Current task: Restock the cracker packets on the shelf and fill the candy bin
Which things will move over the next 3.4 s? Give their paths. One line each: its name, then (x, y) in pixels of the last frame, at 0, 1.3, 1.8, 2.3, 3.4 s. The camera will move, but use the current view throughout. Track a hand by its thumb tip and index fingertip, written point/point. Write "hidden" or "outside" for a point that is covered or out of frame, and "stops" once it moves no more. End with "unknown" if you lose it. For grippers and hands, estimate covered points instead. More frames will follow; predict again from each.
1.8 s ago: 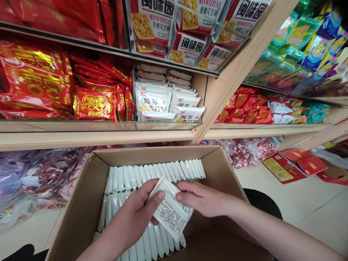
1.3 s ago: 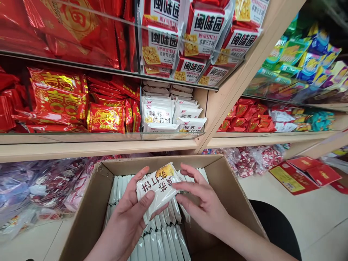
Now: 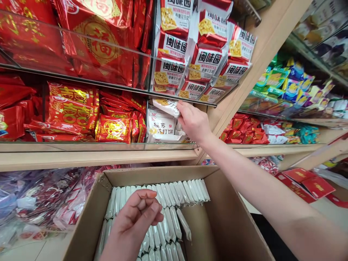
white soda cracker packet: (184, 223) (184, 223) (184, 223) (184, 223) (176, 222)

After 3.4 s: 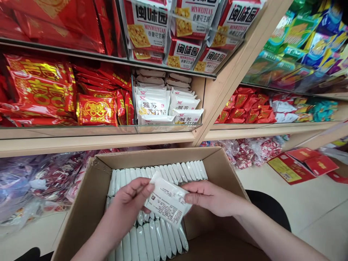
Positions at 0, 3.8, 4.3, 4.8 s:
white soda cracker packet: (183, 237) (183, 237) (183, 237) (184, 225)
right hand: (185, 198)/(172, 201) (163, 81)/(165, 84) (175, 160)/(170, 165) (192, 242)/(188, 234)

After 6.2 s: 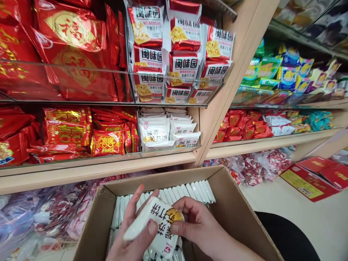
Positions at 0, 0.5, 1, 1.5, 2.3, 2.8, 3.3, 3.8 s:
white soda cracker packet: (155, 226) (166, 204) (152, 115) (147, 116) hidden hidden hidden hidden
white soda cracker packet: (183, 226) (183, 226) (183, 226) (183, 226) (183, 226) (187, 225) (163, 223) (165, 220)
left hand: (154, 216)/(145, 190) (152, 212)/(149, 198) (154, 212)/(153, 205) (164, 223)/(165, 218) (158, 219)/(160, 214) (156, 215)/(155, 208) (156, 212)/(152, 195) (152, 217)/(149, 191)
right hand: (169, 227)/(173, 215) (180, 189)/(175, 184) (160, 115)/(164, 111) (161, 117)/(160, 119) (160, 190)/(164, 191) (196, 236)/(201, 240) (186, 227)/(170, 214) (179, 218)/(175, 203)

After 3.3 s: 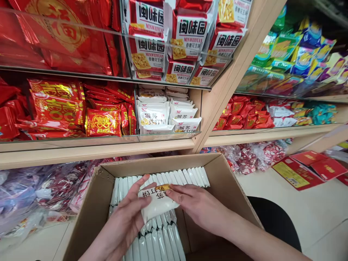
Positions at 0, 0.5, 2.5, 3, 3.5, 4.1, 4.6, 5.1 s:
white soda cracker packet: (179, 243) hidden hidden (179, 243) (190, 229) (160, 206) (157, 197) (155, 146)
left hand: (151, 191)/(149, 176) (147, 194)/(145, 172) (162, 205)/(163, 204) (154, 193)/(155, 192) (157, 198)/(158, 192) (155, 192)/(153, 176) (153, 192)/(144, 178) (138, 193)/(136, 183)
right hand: (180, 205)/(165, 194) (173, 197)/(170, 183) (165, 204)/(155, 199) (173, 239)/(172, 217) (189, 221)/(181, 210) (180, 219)/(165, 231) (172, 202)/(172, 186) (175, 163)/(165, 150)

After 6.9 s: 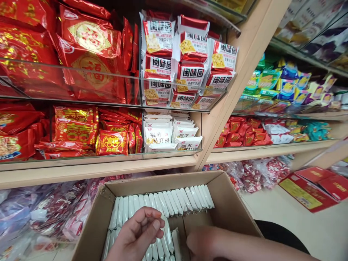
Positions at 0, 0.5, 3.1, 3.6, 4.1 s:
white soda cracker packet: (177, 244) (184, 242) (180, 117) hidden hidden
right hand: outside outside/(178, 247) (191, 122)/(188, 121) (188, 119)/(186, 120) (191, 152)/(184, 150)

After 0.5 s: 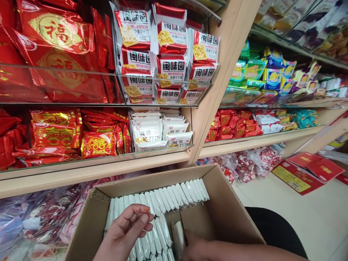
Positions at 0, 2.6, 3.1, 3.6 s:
white soda cracker packet: (178, 238) (167, 115) hidden hidden
right hand: outside/(176, 241) (179, 119)/(176, 118) (177, 117)/(175, 117) (179, 149)/(173, 148)

